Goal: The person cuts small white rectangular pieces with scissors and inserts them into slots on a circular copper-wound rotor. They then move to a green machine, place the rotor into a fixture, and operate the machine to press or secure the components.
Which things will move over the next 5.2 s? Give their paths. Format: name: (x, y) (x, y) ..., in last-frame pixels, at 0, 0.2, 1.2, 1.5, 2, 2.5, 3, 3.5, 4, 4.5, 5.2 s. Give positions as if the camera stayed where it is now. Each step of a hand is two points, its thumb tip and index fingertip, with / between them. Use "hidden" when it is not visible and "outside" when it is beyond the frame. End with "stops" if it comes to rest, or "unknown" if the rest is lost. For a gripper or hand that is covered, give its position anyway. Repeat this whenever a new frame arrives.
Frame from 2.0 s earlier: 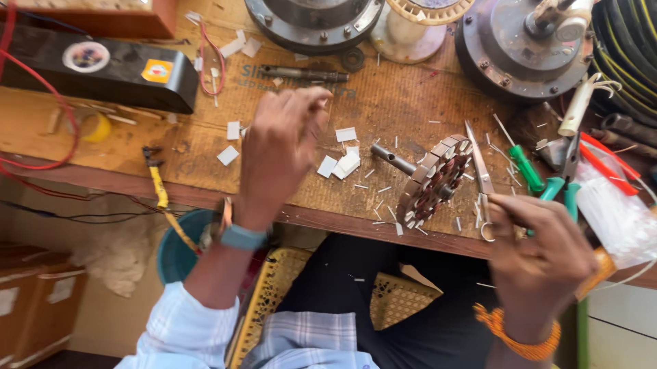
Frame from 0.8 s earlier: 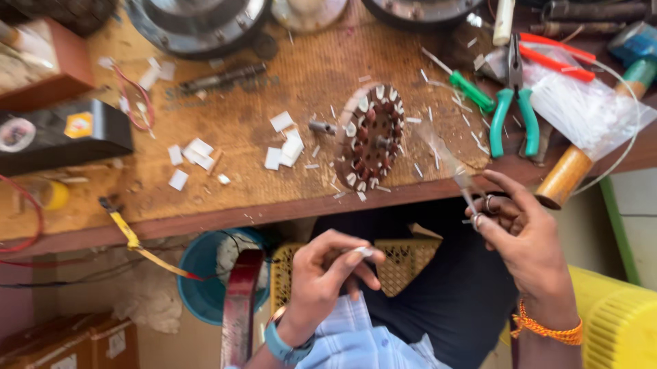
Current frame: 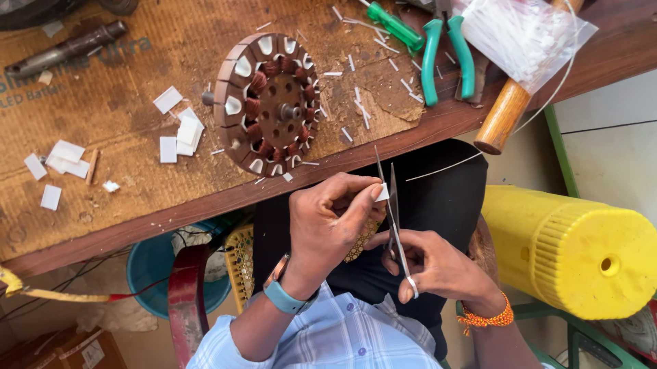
metal scissors: (395, 228) (396, 224) (431, 160) (370, 50) (294, 28) stops
copper-wound rotor with shaft: (269, 105) (269, 105) (269, 105) (269, 105) (269, 105) (269, 105) (269, 105) (269, 105) (269, 105) (269, 105) (258, 82)
small white insulation piece: (382, 192) (385, 192) (370, 169) (366, 211) (354, 195) (354, 198) (344, 220) (354, 238) (352, 218) (350, 193) hidden
left hand: (375, 189)/(379, 186) (378, 188)/(381, 184) (356, 168)/(362, 162) (358, 214)/(357, 203) (349, 195)/(349, 202) (350, 202)/(347, 208) (339, 248)/(343, 234) (348, 247)/(331, 248) (338, 242)/(329, 240) (295, 199)/(281, 187) (291, 128)/(241, 62)
right hand: (395, 305)/(369, 252) (401, 301)/(370, 246) (428, 217)/(415, 180) (406, 107)/(420, 72) (366, 123)/(367, 106) (365, 198)/(363, 186) (360, 213)/(366, 206) (365, 252)/(361, 240) (346, 239)/(352, 229) (358, 201)/(367, 194) (267, 87)/(268, 79)

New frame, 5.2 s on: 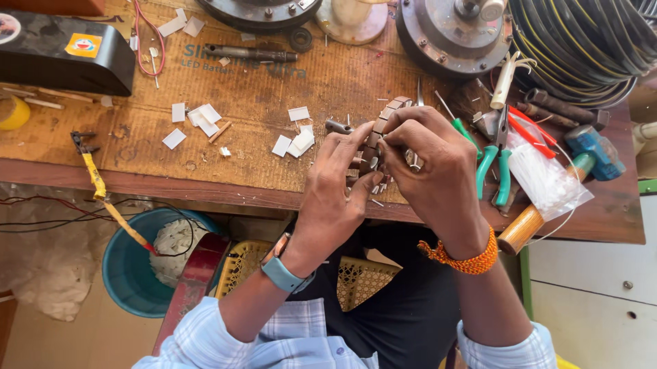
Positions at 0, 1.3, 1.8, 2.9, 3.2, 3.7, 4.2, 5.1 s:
left hand: (375, 178)/(372, 122) (371, 181)/(376, 124) (389, 149)/(361, 148) (371, 177)/(353, 139) (375, 184)/(365, 154) (326, 174)/(319, 151) (302, 141)/(289, 99) (297, 204)/(275, 193)
right hand: (384, 144)/(391, 140) (389, 155)/(390, 144) (424, 193)/(428, 187) (353, 202)/(386, 153) (355, 199)/(385, 161) (356, 198)/(396, 150) (400, 191)/(400, 183) (369, 206)/(366, 195)

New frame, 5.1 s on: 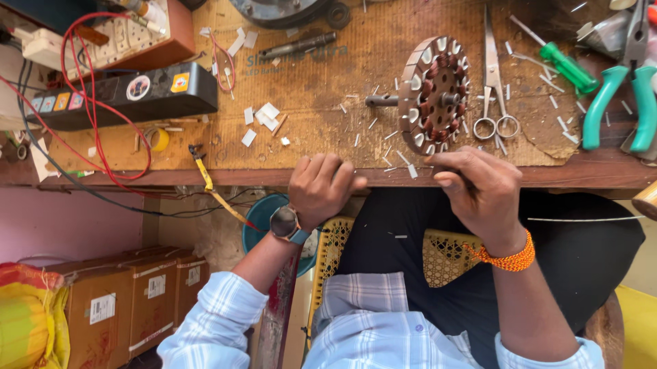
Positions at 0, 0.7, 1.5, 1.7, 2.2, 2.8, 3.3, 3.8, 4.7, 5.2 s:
bunch of white insulation pieces: hidden (234, 149) (262, 238) (282, 233) (314, 224) (266, 242) hidden hidden hidden hidden
blue plastic bucket: (269, 228) (269, 228) (269, 228) (269, 228) (269, 228) (269, 228) (269, 228) (251, 242) (277, 238) (251, 320)
left hand: (368, 179)/(346, 170) (205, 133)/(237, 152) (250, 212)/(267, 219) (281, 214)/(295, 218) (290, 203)/(318, 207) (258, 215)/(271, 232) (246, 250)/(253, 262) (274, 250)/(288, 258) (290, 270)/(288, 272) (266, 342)/(261, 352)
right hand: (433, 172)/(435, 159) (407, 194)/(407, 191) (360, 175)/(359, 149) (354, 177)/(352, 157) (357, 180)/(351, 171) (337, 247)/(328, 233) (384, 201)/(382, 202) (507, 194)/(509, 218) (460, 196)/(448, 218) (427, 203)/(420, 226)

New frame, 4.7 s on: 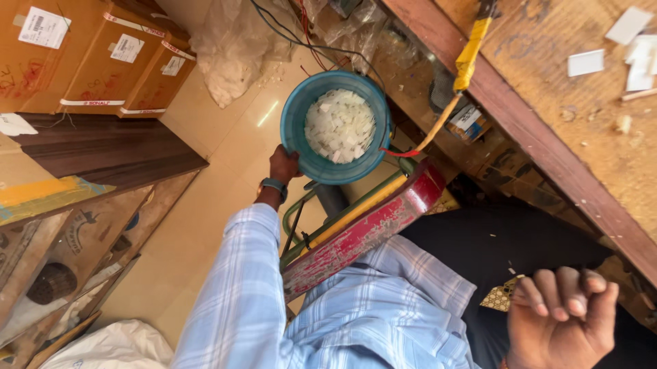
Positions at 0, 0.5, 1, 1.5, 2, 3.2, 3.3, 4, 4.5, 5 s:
bunch of white insulation pieces: (634, 53) (634, 53) (634, 53) (634, 53) (634, 53) (634, 53) (634, 53) (575, 40) (560, 57) (559, 57)
blue plastic bucket: (336, 127) (249, 177) (247, 147) (164, 134) (213, 32) (278, 73) stops
small wooden stick: (639, 94) (639, 94) (639, 94) (639, 94) (639, 94) (639, 94) outside outside stops
left hand: (298, 149)/(292, 147) (231, 194)/(218, 196) (226, 173)/(218, 163) (96, 151)/(79, 133) (202, 78)/(179, 79) (444, 139)/(461, 140) (448, 137)/(463, 140) (427, 80)/(465, 72) (430, 94)/(467, 114) (427, 91)/(465, 97)
right hand: (611, 289)/(589, 303) (571, 266)/(554, 286) (578, 293)/(550, 314) (605, 316)/(576, 332) outside outside (631, 86)/(653, 60) (622, 72)/(612, 30) (650, 1)/outside (630, 61)/(606, 47)

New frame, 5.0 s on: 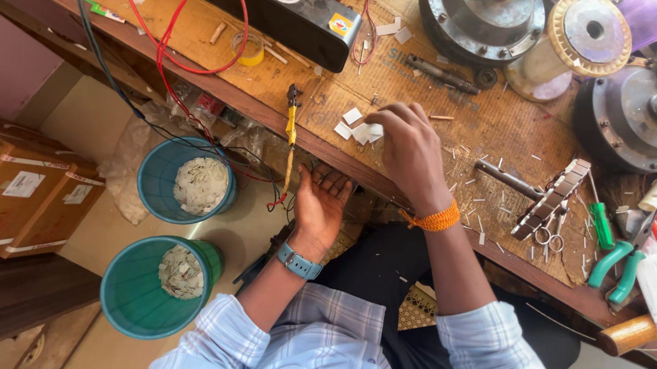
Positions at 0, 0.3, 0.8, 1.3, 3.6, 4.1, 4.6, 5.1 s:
bunch of white insulation pieces: (360, 129) (353, 125) (333, 141) hidden hidden hidden hidden hidden
green plastic bucket: (159, 286) (159, 286) (159, 286) (159, 286) (164, 283) (38, 236) (180, 162) (180, 162)
left hand: (299, 166)/(327, 165) (299, 159)/(330, 145) (291, 152)/(313, 139) (286, 152)/(306, 142) (148, 302)/(141, 298) outside (142, 242)/(127, 230) (385, 213)/(388, 210)
right hand: (384, 124)/(369, 119) (380, 133)/(365, 100) (358, 160)/(334, 132) (320, 173)/(320, 136) unknown

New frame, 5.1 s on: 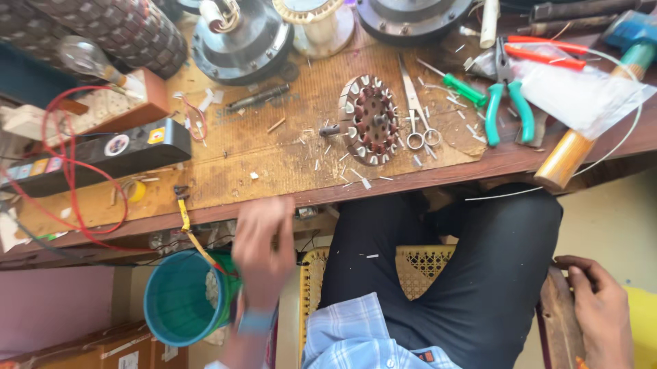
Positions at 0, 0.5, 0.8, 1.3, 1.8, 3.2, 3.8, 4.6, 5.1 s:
copper-wound rotor with shaft: (370, 120) (370, 120) (370, 120) (370, 120) (370, 120) (360, 132) (354, 137) outside hidden
left hand: (284, 219)/(283, 215) (302, 158)/(293, 157) (281, 164)/(273, 160) (274, 191)/(274, 202) (300, 164)/(294, 182) (332, 142)/(311, 135) (339, 148)/(318, 129) outside outside
right hand: (572, 269)/(561, 261) (529, 278)/(537, 260) (522, 284)/(528, 268) unknown

